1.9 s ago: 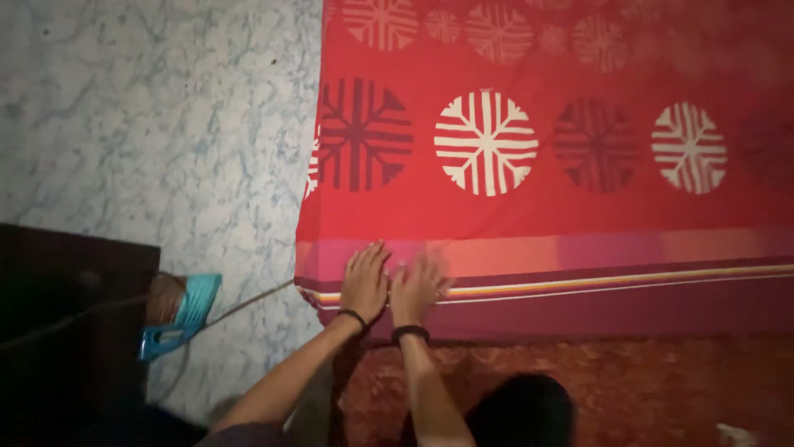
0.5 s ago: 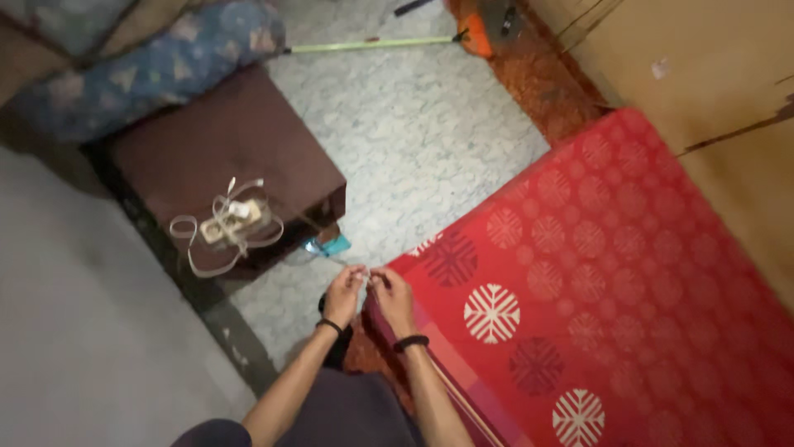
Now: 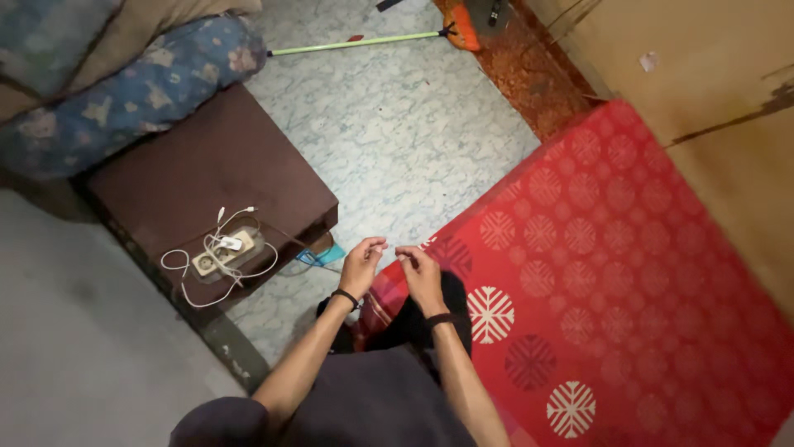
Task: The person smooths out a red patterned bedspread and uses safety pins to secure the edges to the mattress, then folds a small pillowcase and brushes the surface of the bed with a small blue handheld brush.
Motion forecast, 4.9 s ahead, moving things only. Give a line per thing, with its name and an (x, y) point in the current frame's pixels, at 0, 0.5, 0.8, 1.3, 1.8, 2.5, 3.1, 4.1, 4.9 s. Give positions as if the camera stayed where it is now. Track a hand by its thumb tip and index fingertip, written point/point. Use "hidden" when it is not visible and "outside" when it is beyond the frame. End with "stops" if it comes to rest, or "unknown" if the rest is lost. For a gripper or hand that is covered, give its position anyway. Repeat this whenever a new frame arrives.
left hand: (379, 247)/(384, 239) (379, 163)/(380, 156) (394, 81)/(394, 80) (429, 17)/(431, 19) outside (374, 63)/(365, 64) (373, 14)/(366, 19) (366, 60)/(357, 67) (334, 129)/(327, 134)
right hand: (401, 257)/(398, 250) (404, 143)/(399, 139) (427, 72)/(421, 69) (451, 2)/outside outside (378, 24)/(373, 31) outside/(370, 5) (360, 49)/(347, 57) (325, 112)/(312, 115)

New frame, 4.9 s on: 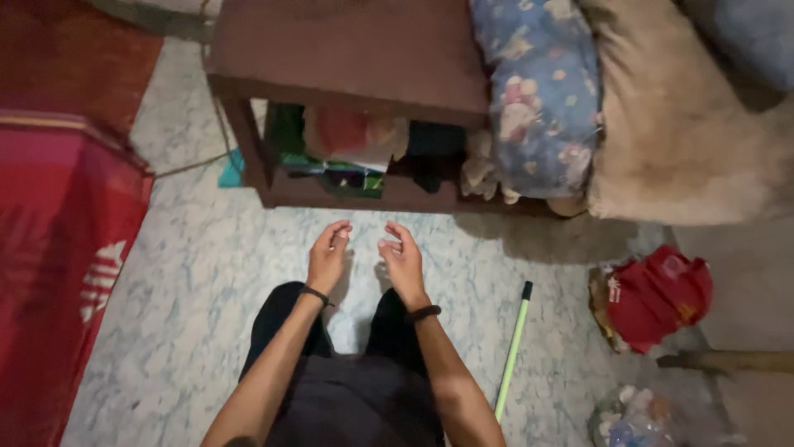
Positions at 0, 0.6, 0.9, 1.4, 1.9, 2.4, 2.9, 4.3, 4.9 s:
blue striped Hello Kitty pillow: (747, 35) (747, 35) (747, 35) (747, 35) outside outside (589, 5) (265, 269) (279, 266)
left hand: (345, 232)/(347, 224) (472, 138)/(478, 134) (515, 144)/(520, 138) (658, 46)/(669, 24) (624, 42)/outside (613, 30)/(607, 4) outside (136, 277)/(159, 261) (238, 296)/(219, 273)
right hand: (382, 244)/(390, 224) (475, 155)/(481, 139) (528, 158)/(534, 143) outside outside unknown

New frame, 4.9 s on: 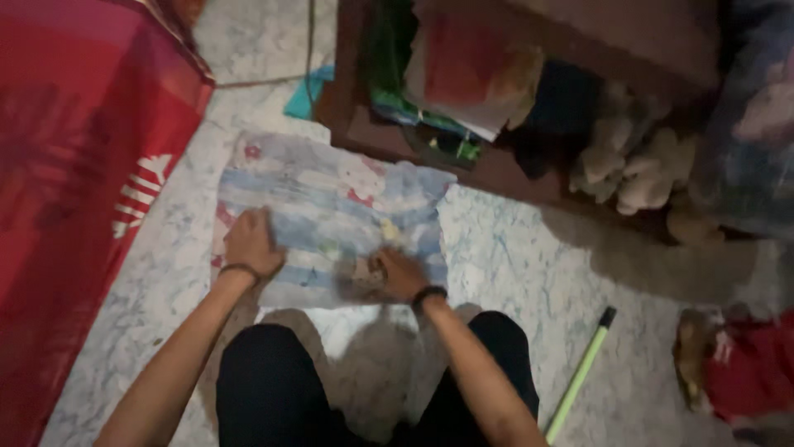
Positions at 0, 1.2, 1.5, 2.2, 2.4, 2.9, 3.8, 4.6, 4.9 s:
white pillowcase: (469, 109) (453, 93) (469, 85) (503, 191) (506, 218) (432, 203) (283, 282) (389, 232) (380, 260)
left hand: (285, 248)/(268, 216) (396, 235)/(356, 194) (395, 232)/(356, 193) (390, 231)/(357, 193) (406, 211)/(390, 192) (412, 238)/(381, 198) (139, 207)/(148, 197) (223, 187)/(225, 201) (248, 254)/(235, 228)
right hand: (377, 287)/(377, 267) (499, 92)/(504, 89) (564, 71)/(579, 71) (595, 146)/(576, 137) (590, 125)/(577, 125) (468, 83)/(479, 86) (433, 156)/(423, 147) (587, 13)/(570, 68) (572, 42)/(575, 93)

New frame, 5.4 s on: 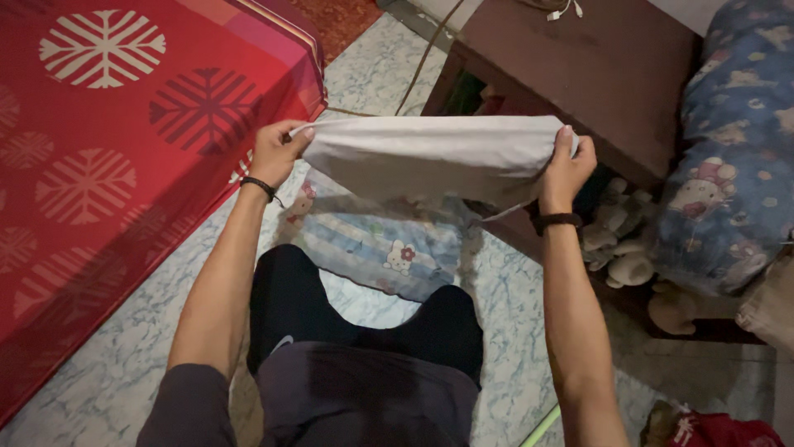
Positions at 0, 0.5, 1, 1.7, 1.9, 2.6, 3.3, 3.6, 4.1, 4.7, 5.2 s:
white pillowcase: (432, 155) (425, 162) (422, 155) (430, 158) (425, 159) (394, 193) (397, 168) (390, 191) (383, 202) (363, 193) (330, 175)
left hand: (310, 130)/(313, 130) (300, 90)/(309, 101) (307, 79)/(311, 101) (325, 139)/(319, 116) (340, 122)/(328, 111) (411, 176)/(407, 133) (310, 93)/(304, 114) (379, 134)/(357, 123) (395, 157)/(356, 101) (320, 102)/(310, 116) (216, 124)/(214, 141)
right hand: (567, 126)/(562, 149) (568, 129)/(558, 148) (564, 136)/(556, 151) (567, 137)/(558, 137) (554, 141)/(552, 143) (420, 156)/(414, 149) (523, 133)/(523, 129) (459, 146)/(470, 123) (405, 131)/(414, 140) (405, 161)/(405, 132) (432, 153)/(432, 145)

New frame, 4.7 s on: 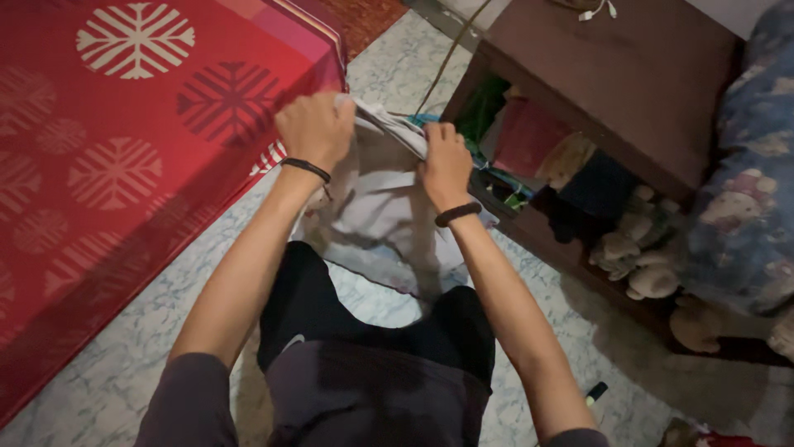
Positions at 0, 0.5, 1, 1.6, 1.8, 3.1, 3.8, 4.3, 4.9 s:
blue striped Hello Kitty pillow: (378, 267) (378, 267) (405, 223) (380, 197) (337, 190) (606, 259) (665, 191) (789, 276) outside
white pillowcase: (382, 192) (348, 173) (348, 202) (166, 197) (109, 203) (573, 162) (584, 120) (739, 80) (637, 14)
left hand: (344, 100)/(334, 113) (242, 118)/(239, 135) (252, 177)/(258, 189) (23, 152)/(47, 154) outside/(3, 168) (608, 244)/(616, 235) (586, 139)/(586, 119) outside (766, 32)/(778, 1)
right hand: (426, 161)/(427, 133) (453, 154)/(454, 146) (402, 266)/(416, 223) (391, 224)/(400, 214) (385, 208)/(395, 192) (591, 287)/(630, 284) (672, 285)/(683, 270) (780, 365)/outside outside

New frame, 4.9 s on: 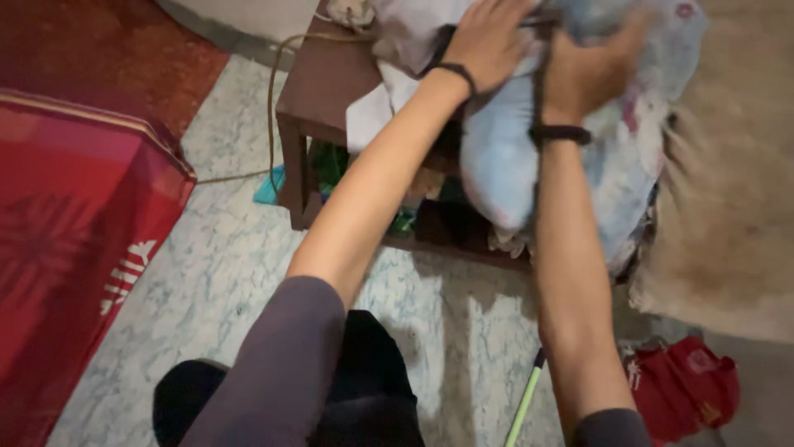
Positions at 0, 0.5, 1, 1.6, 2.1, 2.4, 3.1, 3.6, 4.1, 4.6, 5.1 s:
blue striped Hello Kitty pillow: (577, 124) (471, 98) hidden hidden hidden hidden hidden hidden hidden hidden hidden
white pillowcase: (409, 56) (362, 51) hidden hidden hidden hidden hidden hidden hidden hidden hidden
blue handheld brush: (272, 187) (272, 187) (272, 187) (282, 170) (235, 172) (199, 182) outside outside outside outside hidden
left hand: (525, 42)/(524, 10) (285, 185)/(287, 181) (88, 223)/(49, 205) (102, 238)/(59, 208) (1, 346)/outside (18, 373)/(12, 380) outside outside outside outside outside
right hand: (565, 36)/(640, 14) (402, 126)/(424, 99) (256, 202)/(269, 185) (273, 182)/(292, 180) (236, 170)/(250, 157) (217, 182)/(219, 180) outside outside outside outside outside

